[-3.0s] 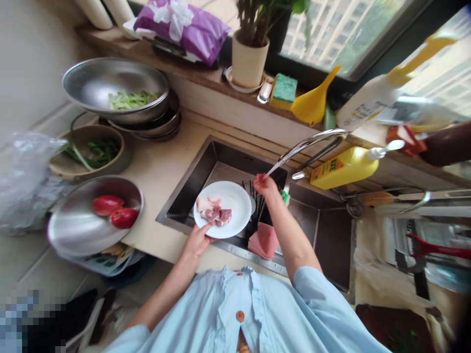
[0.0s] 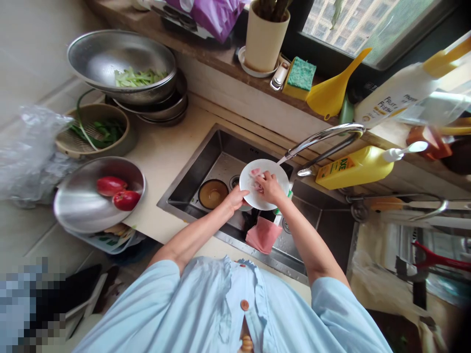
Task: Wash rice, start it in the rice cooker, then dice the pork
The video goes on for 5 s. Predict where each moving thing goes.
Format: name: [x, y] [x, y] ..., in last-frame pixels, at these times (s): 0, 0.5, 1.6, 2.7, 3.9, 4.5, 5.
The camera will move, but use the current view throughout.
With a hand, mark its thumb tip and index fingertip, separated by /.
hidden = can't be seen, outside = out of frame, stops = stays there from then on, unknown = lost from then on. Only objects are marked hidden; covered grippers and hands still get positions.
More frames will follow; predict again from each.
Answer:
raw pork pieces: [258, 178] [260, 179] [258, 186] [262, 196] [259, 177] [254, 177] [263, 176]
right hand: [260, 190]/[254, 179] [261, 178]/[265, 175] [263, 186]/[267, 176] [266, 176]/[263, 174] [254, 190]/[256, 172] [252, 183]/[253, 170] [263, 173]/[263, 169]

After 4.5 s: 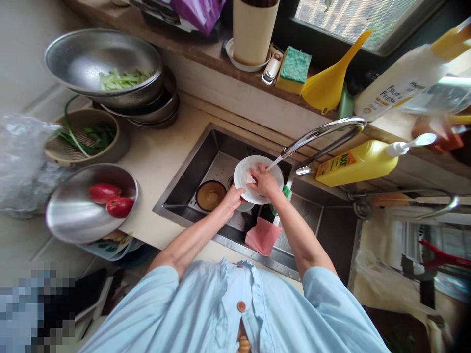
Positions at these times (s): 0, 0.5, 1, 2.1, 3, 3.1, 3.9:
white plate: [258, 179] [257, 180] [257, 179] [264, 181] [257, 180] [255, 182] [248, 186]
raw pork pieces: [252, 177] [261, 176] [261, 179] [259, 186] [260, 184] [258, 185] [240, 180]
left hand: [251, 190]/[251, 179] [252, 187]/[251, 175] [250, 189]/[250, 175] [252, 191]/[254, 183] [248, 191]/[248, 181] [245, 194]/[246, 182] [237, 201]/[237, 188]
right hand: [250, 183]/[250, 170] [261, 173]/[261, 168] [268, 165]/[266, 164] [260, 193]/[257, 171] [295, 168]/[290, 176] [279, 176]/[283, 176] [240, 183]/[241, 171]

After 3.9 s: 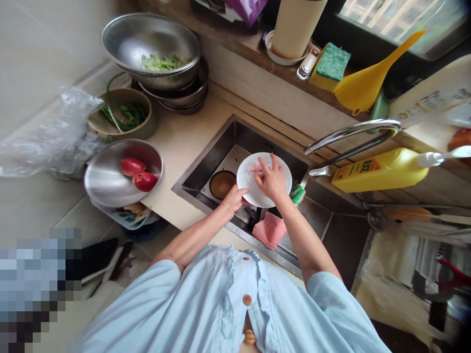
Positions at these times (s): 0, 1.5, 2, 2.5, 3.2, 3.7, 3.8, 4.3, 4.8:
white plate: [263, 179] [276, 157] [274, 154] [247, 174] [261, 191] [256, 185] [260, 181] [272, 174] [257, 213]
raw pork pieces: [257, 172] [264, 161] [270, 172] [260, 176] [241, 182] [248, 172] [251, 168] [268, 160] [243, 197]
left hand: [252, 192]/[252, 180] [253, 168]/[262, 146] [245, 166]/[258, 147] [234, 183]/[231, 165] [246, 203]/[243, 185] [245, 196]/[240, 174] [247, 191]/[244, 169] [254, 188]/[252, 166] [242, 225]/[243, 204]
right hand: [257, 174]/[259, 163] [275, 150]/[275, 151] [280, 163]/[277, 166] unknown

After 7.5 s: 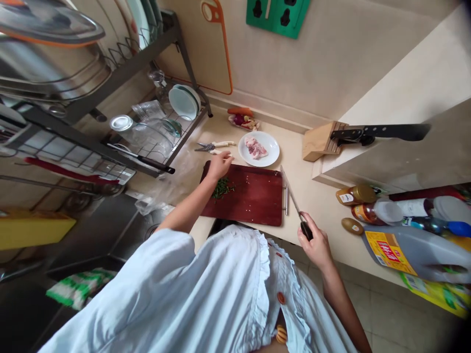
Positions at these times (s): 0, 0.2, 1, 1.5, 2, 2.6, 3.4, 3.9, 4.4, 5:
black-handled steel cleaver: [294, 201] [279, 199] [274, 197] [265, 199] [297, 193] [283, 195] [285, 203] [303, 227] [283, 214] [276, 208]
dark red cutting board: [243, 194] [241, 194] [260, 196] [265, 197] stops
chopped green herbs: [223, 188] [223, 188] [223, 188] [243, 189] [237, 185] [241, 183] [240, 188] stops
left hand: [230, 160]/[230, 155] [202, 183]/[202, 175] [219, 191]/[217, 181] [225, 190]/[224, 182] [259, 197]/[261, 199] [254, 198]/[257, 198] [263, 193]/[265, 193] [270, 183]/[270, 186] [269, 184]/[268, 186] [270, 189]/[272, 192]
right hand: [300, 229]/[300, 213] [283, 220]/[282, 212] [281, 220]/[281, 208] [274, 222]/[272, 211] [301, 216]/[302, 209] [295, 219]/[294, 209] [296, 225]/[294, 217] [304, 247]/[301, 251] [281, 230]/[281, 236] [275, 226]/[277, 230]

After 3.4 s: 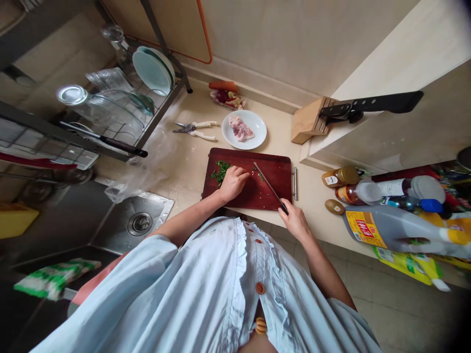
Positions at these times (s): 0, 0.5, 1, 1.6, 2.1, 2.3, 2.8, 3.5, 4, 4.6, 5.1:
black-handled steel cleaver: [270, 186] [288, 210] [268, 197] [261, 192] [256, 186] [228, 186] [145, 230] [221, 198] [281, 180] [275, 176] [272, 180]
left hand: [247, 177]/[250, 177] [255, 166]/[256, 169] [255, 167]/[254, 170] [256, 172]/[258, 177] [223, 197]/[229, 181] [223, 229]/[219, 203] [179, 267]/[148, 241] [102, 233]/[96, 221] [146, 225]/[144, 218] [163, 224]/[162, 219] [220, 208]/[222, 204]
right hand: [281, 208]/[279, 201] [287, 228]/[284, 233] [265, 214]/[266, 219] [260, 209]/[261, 214] [263, 205]/[264, 211] [240, 203]/[245, 207] [169, 236]/[182, 231] [232, 213]/[239, 217] [285, 193]/[289, 196] [285, 188]/[288, 189] [283, 193]/[287, 194]

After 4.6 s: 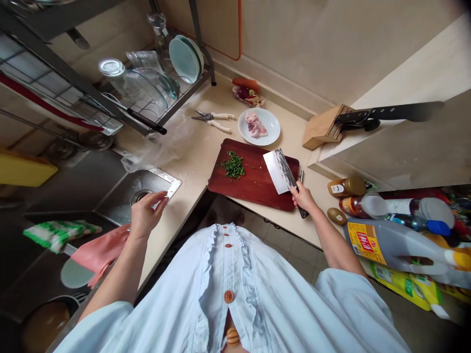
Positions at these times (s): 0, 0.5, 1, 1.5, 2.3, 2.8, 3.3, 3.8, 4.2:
black-handled steel cleaver: [282, 175] [278, 178] [273, 182] [302, 185] [263, 196] [249, 192] [154, 195] [186, 187] [285, 185]
left hand: [169, 199]/[168, 195] [226, 192]/[228, 190] [242, 191]/[245, 186] [245, 192]/[252, 187] [246, 186]/[254, 179] [217, 204]/[221, 183] [142, 214]/[131, 190] [117, 198]/[114, 185] [132, 204]/[132, 191]
right hand: [290, 188]/[292, 190] [287, 192]/[291, 194] [284, 195]/[289, 196] [307, 198]/[309, 202] [268, 212]/[270, 215] [257, 210]/[261, 214] [171, 207]/[183, 207] [200, 207]/[209, 209] [281, 205]/[286, 208]

